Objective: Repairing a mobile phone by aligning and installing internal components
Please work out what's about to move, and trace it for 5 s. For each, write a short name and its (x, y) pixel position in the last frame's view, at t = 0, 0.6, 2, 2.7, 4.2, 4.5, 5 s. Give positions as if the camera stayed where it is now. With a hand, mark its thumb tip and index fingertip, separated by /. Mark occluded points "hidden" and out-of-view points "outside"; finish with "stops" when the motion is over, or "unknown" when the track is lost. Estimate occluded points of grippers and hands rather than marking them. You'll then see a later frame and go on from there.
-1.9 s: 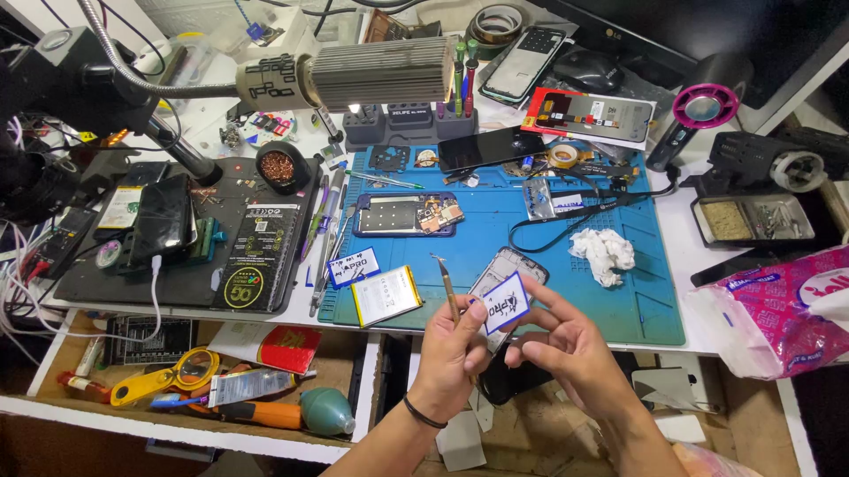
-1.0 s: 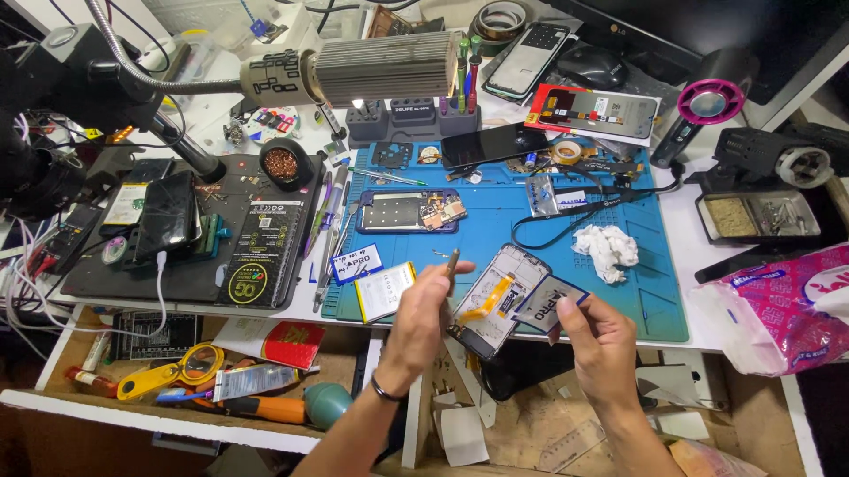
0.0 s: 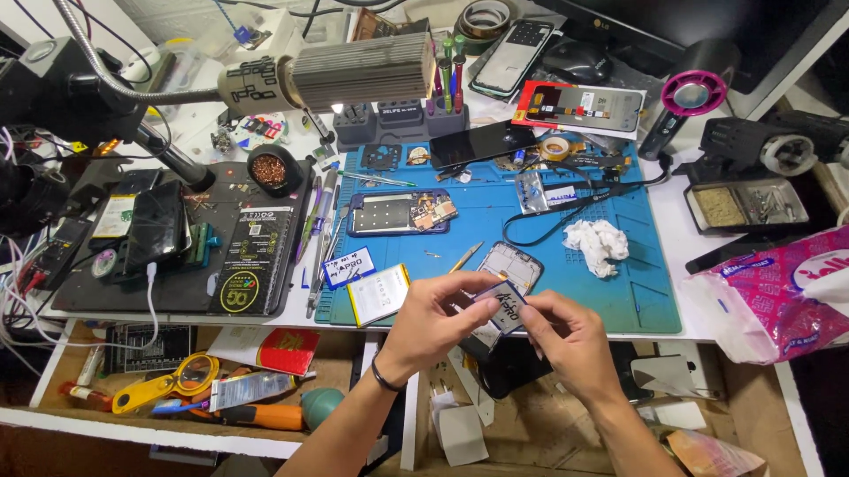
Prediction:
blue-bordered white APRO packet: (503, 306) (502, 294) (512, 284) (514, 291) (524, 302) (529, 304) (533, 301)
left hand: (496, 303)/(503, 287) (510, 303)/(501, 309) (529, 294)/(492, 308) (522, 289)/(487, 303) (542, 287)/(496, 287) (547, 281)/(504, 284) (557, 282)/(498, 279)
right hand: (521, 312)/(511, 315) (520, 310)/(508, 307) (532, 299)/(521, 302) (531, 298)/(516, 300) (544, 289)/(531, 303) (550, 287)/(535, 298) (546, 291)/(523, 287)

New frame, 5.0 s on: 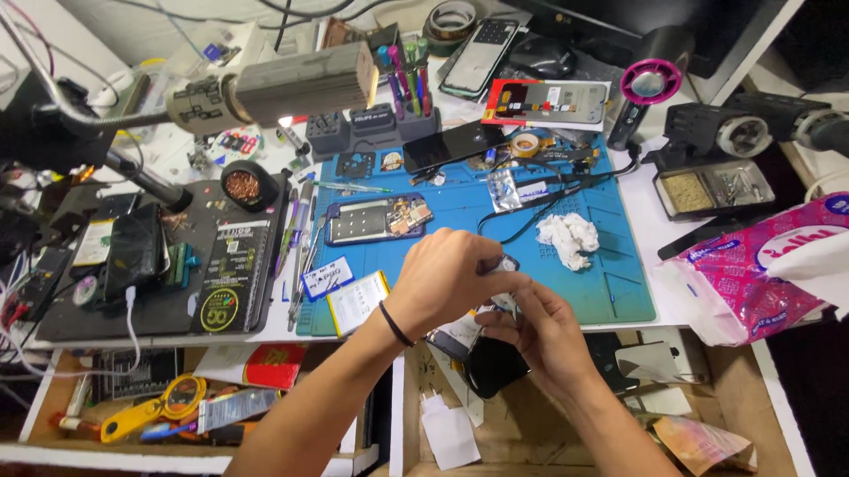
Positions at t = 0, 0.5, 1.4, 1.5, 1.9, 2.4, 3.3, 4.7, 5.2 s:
left hand: (525, 279)/(466, 280) (525, 264)/(457, 262) (528, 277)/(456, 271) (529, 280)/(455, 273) (535, 289)/(471, 281) (447, 265)/(427, 279) (491, 298)/(475, 301) (508, 274)/(485, 275) (504, 278)/(487, 276)
right hand: (519, 288)/(498, 285) (523, 299)/(514, 287) (510, 308)/(511, 318) (508, 312)/(508, 318) (517, 305)/(513, 299) (520, 310)/(507, 306) (498, 312)/(491, 312) (499, 303)/(492, 306) (494, 304)/(493, 306)

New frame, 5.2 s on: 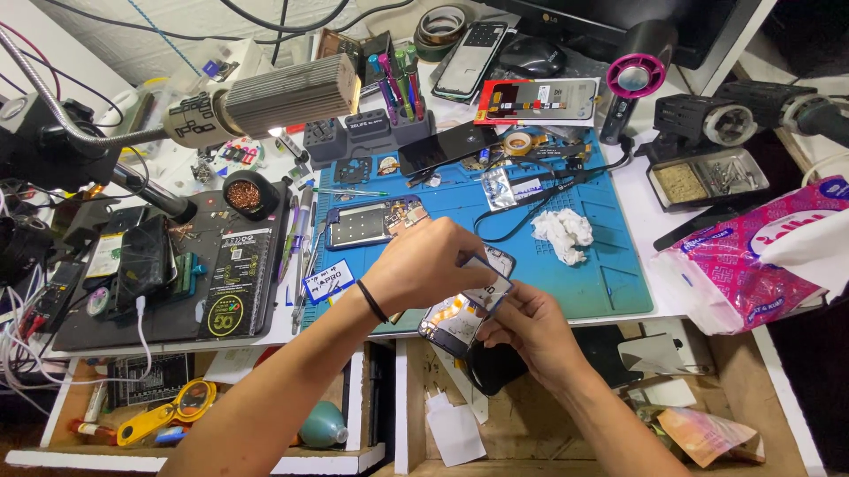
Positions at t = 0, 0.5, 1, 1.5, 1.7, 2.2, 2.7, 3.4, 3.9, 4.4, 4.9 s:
blue-bordered white APRO packet: (488, 286) (490, 295) (490, 275) (496, 276) (496, 276) (502, 265) (501, 271) (512, 264) (511, 274) (516, 279) (508, 271)
left hand: (494, 274)/(479, 272) (506, 272)/(463, 278) (469, 267)/(472, 258) (475, 269)/(477, 270) (466, 265)/(469, 265) (493, 282)/(488, 279) (491, 284)/(484, 283) (502, 297)/(505, 285) (488, 290)/(487, 303) (488, 290)/(488, 295) (503, 296)/(506, 284)
right hand: (489, 300)/(488, 302) (491, 302)/(486, 306) (498, 293)/(496, 296) (500, 294)/(500, 295) (500, 299)/(501, 298) (509, 296)/(517, 294) (505, 301)/(513, 293) (511, 298)/(507, 292) (505, 303)/(508, 314) (505, 305)/(508, 300) (506, 299)/(511, 305)

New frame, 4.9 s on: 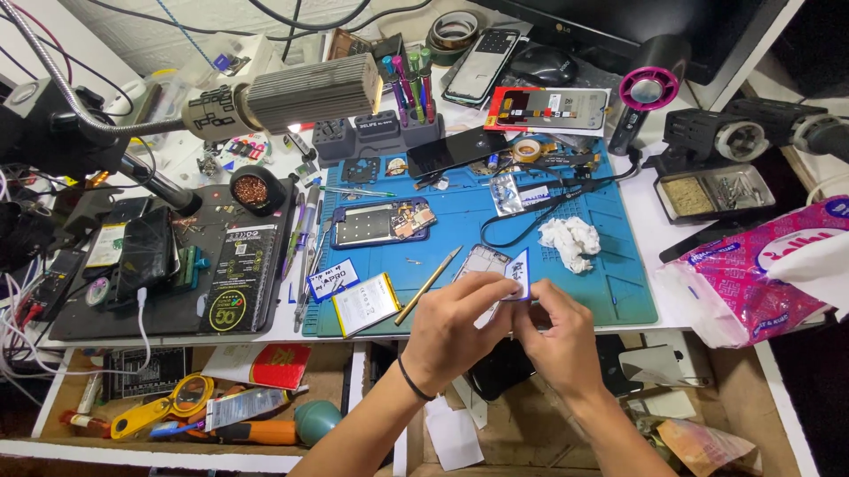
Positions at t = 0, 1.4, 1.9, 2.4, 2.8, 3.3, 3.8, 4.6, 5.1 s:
blue-bordered white APRO packet: (517, 276) (492, 279) (525, 316) (501, 311) (507, 321) (504, 330) (503, 325) (509, 315) (507, 314)
left hand: (513, 300)/(517, 288) (495, 309)/(494, 302) (518, 331)/(509, 313) (485, 309)/(489, 301) (492, 318)/(495, 312) (496, 321)/(491, 321) (489, 322)/(483, 313) (473, 331)/(494, 306) (304, 269)/(298, 279)
right hand: (514, 303)/(518, 310) (526, 307)/(533, 294) (532, 303)/(528, 289) (528, 314)/(519, 274) (520, 305)/(519, 290) (520, 312)/(522, 305) (515, 312)/(527, 308) (526, 301)/(535, 299) (523, 301)/(532, 300)

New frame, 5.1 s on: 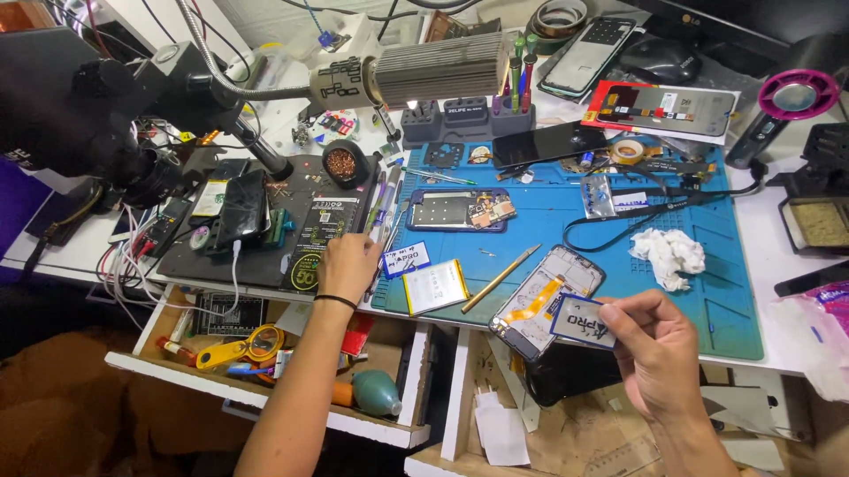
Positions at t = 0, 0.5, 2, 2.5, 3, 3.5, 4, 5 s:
blue-bordered white APRO packet: (585, 322) (585, 323) (602, 318) (586, 346) (590, 354) (590, 356) (586, 367) (611, 328)
metal tweezers: (373, 233) (373, 194) (600, 360) (558, 320) (572, 317) (545, 290) (535, 308) (533, 314)
left hand: (380, 245)/(373, 254) (364, 222)/(359, 219) (579, 337)/(584, 339) (570, 328)/(566, 327) (574, 332)/(571, 330) (547, 301)/(570, 280) (555, 339)/(555, 325) (573, 338)/(562, 340)
right hand: (606, 311)/(617, 311) (606, 312)/(617, 311) (632, 308)/(604, 305) (607, 327)/(569, 316) (594, 335)/(571, 322) (600, 339)/(580, 329) (588, 336)/(573, 341) (613, 356)/(601, 298)

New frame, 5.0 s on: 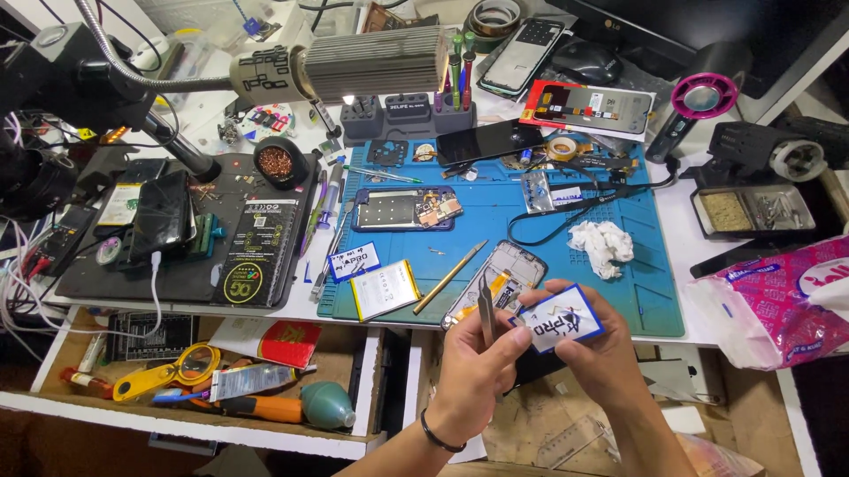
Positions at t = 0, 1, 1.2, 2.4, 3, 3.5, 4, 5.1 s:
blue-bordered white APRO packet: (558, 318) (588, 347) (590, 349) (566, 325) (562, 309) (547, 301) (558, 308) (593, 293)
metal tweezers: (486, 310) (514, 364) (510, 358) (503, 355) (517, 340) (511, 338) (518, 340) (535, 286)
left hand: (524, 330)/(514, 333) (490, 374)/(499, 352) (487, 373)/(496, 349) (512, 366)/(516, 347) (516, 353)/(521, 341) (507, 348)/(519, 341) (514, 351)/(524, 340) (565, 303)/(558, 306)
right hand: (562, 345)/(548, 289) (607, 376)/(574, 315) (612, 381)/(575, 318) (569, 346)/(554, 300) (590, 300)/(555, 274) (573, 292)/(532, 266) (572, 295)/(544, 256) (604, 289)/(578, 247)

